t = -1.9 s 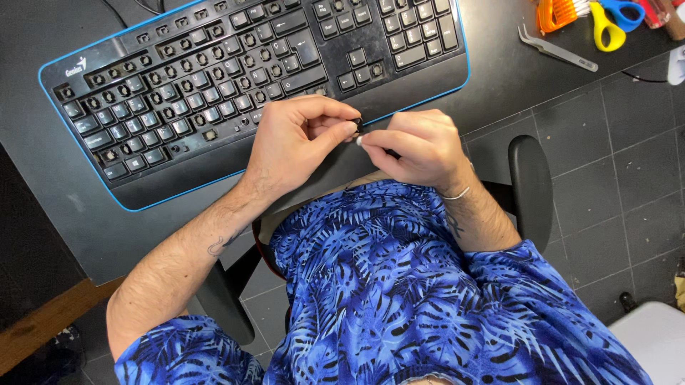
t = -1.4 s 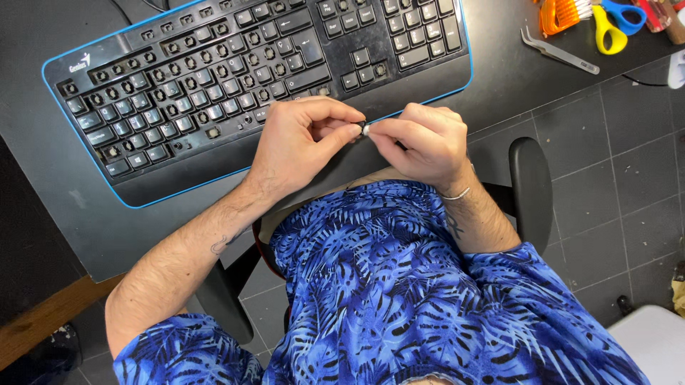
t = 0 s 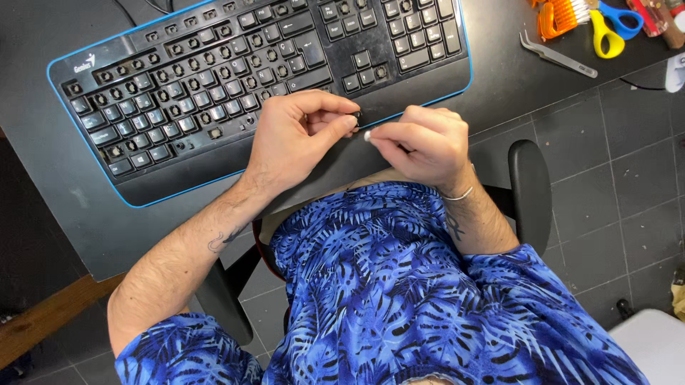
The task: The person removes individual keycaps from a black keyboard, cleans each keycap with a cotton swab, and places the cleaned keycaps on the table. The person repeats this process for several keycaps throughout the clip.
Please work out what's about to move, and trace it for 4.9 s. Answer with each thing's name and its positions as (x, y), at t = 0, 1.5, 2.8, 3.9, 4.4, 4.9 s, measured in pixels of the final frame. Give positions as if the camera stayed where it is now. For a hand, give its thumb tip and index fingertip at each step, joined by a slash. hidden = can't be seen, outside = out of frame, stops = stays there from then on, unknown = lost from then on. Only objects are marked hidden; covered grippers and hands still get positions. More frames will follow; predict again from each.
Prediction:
white cotton swab: (368, 136) (391, 129) (393, 126) (394, 134) (391, 135) (394, 126)
black keycap: (355, 118) (273, 89) (100, 110) (115, 112) (116, 115) hidden
left hand: (348, 120)/(354, 108) (288, 93)/(282, 86) (110, 113)/(97, 98) (115, 115)/(118, 124) (116, 113)/(114, 119) (93, 154)/(88, 111)
right hand: (375, 127)/(375, 135) (391, 112)/(397, 125) (395, 113)/(400, 123) (395, 121)/(400, 129) (392, 122)/(398, 130) (396, 114)/(400, 122)

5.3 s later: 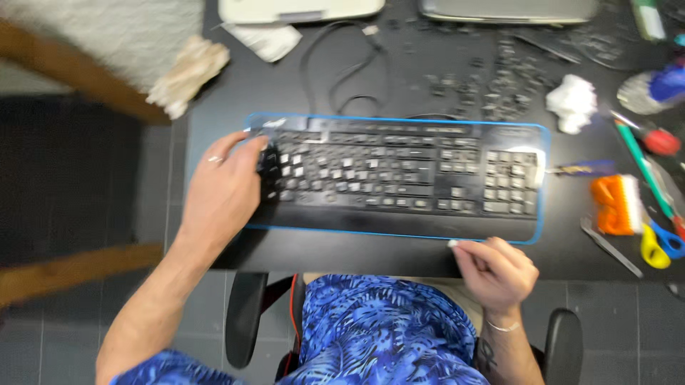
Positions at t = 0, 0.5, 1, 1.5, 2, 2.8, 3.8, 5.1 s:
white cotton swab: (453, 244) (450, 246) (446, 248) (445, 247) (452, 246) (460, 231) (448, 234) (456, 231)
black keycap: hidden hidden hidden (459, 84) (490, 75) (441, 208) (444, 228) (444, 224)
left hand: (246, 160)/(262, 139) (427, 97)/(434, 103) (458, 91)/(456, 97) (433, 82)/(455, 91) (476, 68)/(491, 75) (438, 217)/(447, 201) (443, 235)/(452, 220) (441, 230)/(447, 213)
right hand: (457, 238)/(460, 246) (454, 243)/(453, 246) (449, 245)/(453, 251) (447, 246)/(451, 250) (456, 245)/(457, 249) (465, 227)/(467, 232) (455, 231)/(454, 235) (464, 229)/(463, 233)

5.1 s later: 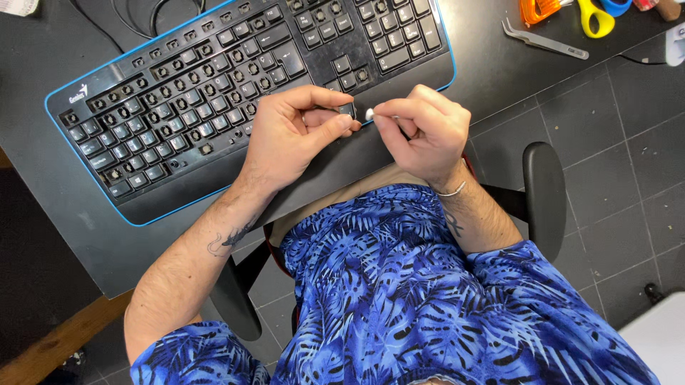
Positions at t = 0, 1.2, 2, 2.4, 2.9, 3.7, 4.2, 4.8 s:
white cotton swab: (370, 113) (364, 117) (367, 123) (361, 123) (358, 126) (377, 115) (366, 126) (358, 128)
left hand: (352, 121)/(351, 97) (350, 125)/(353, 107) (344, 115)/(347, 99) (348, 121)/(352, 105) (345, 121)/(351, 107) (342, 108)/(342, 92) (347, 121)/(350, 98) (349, 123)/(351, 107)
right hand: (379, 106)/(378, 112) (370, 110)/(369, 116) (372, 117)/(374, 124) (369, 114)/(367, 124) (365, 116)/(365, 127) (382, 106)/(384, 115) (372, 119)/(373, 127) (367, 119)/(365, 131)

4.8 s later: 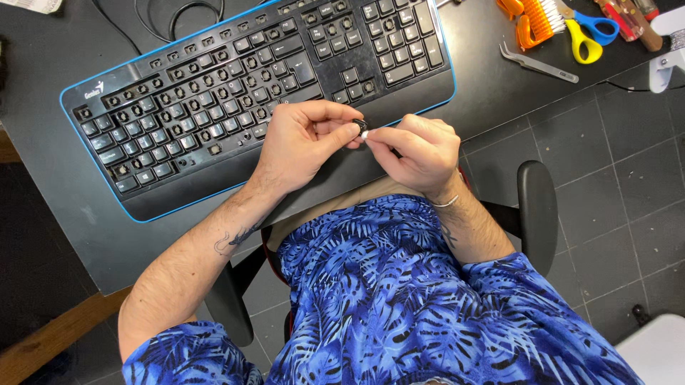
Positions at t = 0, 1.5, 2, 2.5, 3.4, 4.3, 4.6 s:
white cotton swab: (365, 135) (365, 134) (371, 132) (368, 138) (373, 123) (383, 123) (376, 131)
right hand: (374, 126)/(371, 138) (373, 127)/(373, 139) (379, 124)/(378, 136) (374, 132)/(376, 143) (383, 117)/(378, 125) (385, 117)/(390, 124) (379, 125)/(384, 129)

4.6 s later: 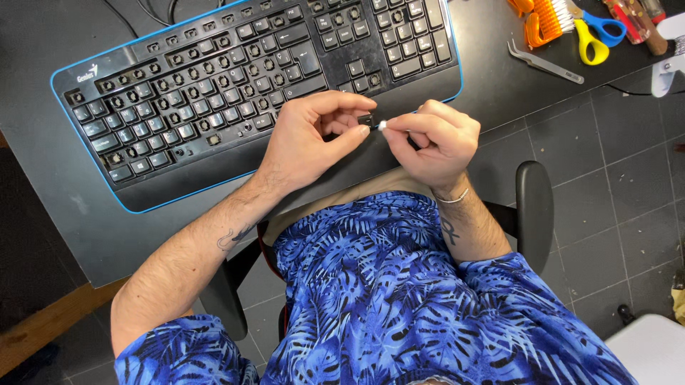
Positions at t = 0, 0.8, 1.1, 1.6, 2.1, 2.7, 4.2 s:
black keycap: (367, 121) (369, 126) (372, 131) (367, 120) (371, 125) (372, 120) (252, 69)
left hand: (366, 131)/(370, 106) (363, 128)/(369, 114) (366, 136)/(372, 123) (364, 128)/(366, 107) (366, 135)/(368, 115) (371, 130)/(374, 109) (268, 73)/(264, 52)

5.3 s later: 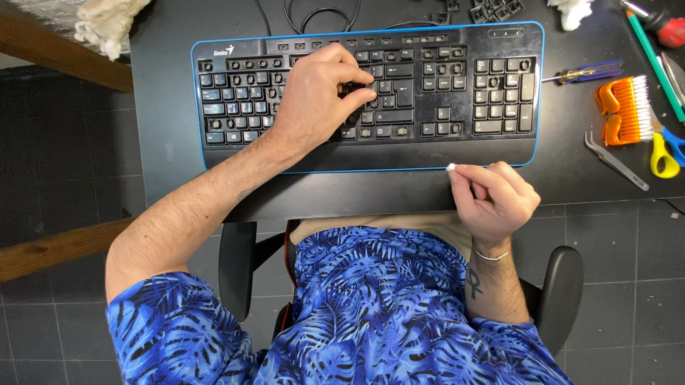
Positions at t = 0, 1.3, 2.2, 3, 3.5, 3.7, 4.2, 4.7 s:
black keycap: (354, 88) (372, 87) hidden hidden hidden hidden hidden hidden
black keycap: hidden hidden hidden outside (436, 91) (437, 136) (434, 143) (439, 159)
left hand: (375, 92)/(373, 80) (347, 89)/(369, 78) (414, 9)/(418, 8) outside (425, 100)/(440, 78) (437, 144)/(446, 124) (432, 153)/(438, 134) (436, 164)/(446, 150)
right hand: (456, 160)/(460, 169) (455, 164)/(456, 171) (447, 173)/(449, 176) (453, 174)/(455, 177) (457, 164)/(457, 166) (459, 157)/(457, 161) stops

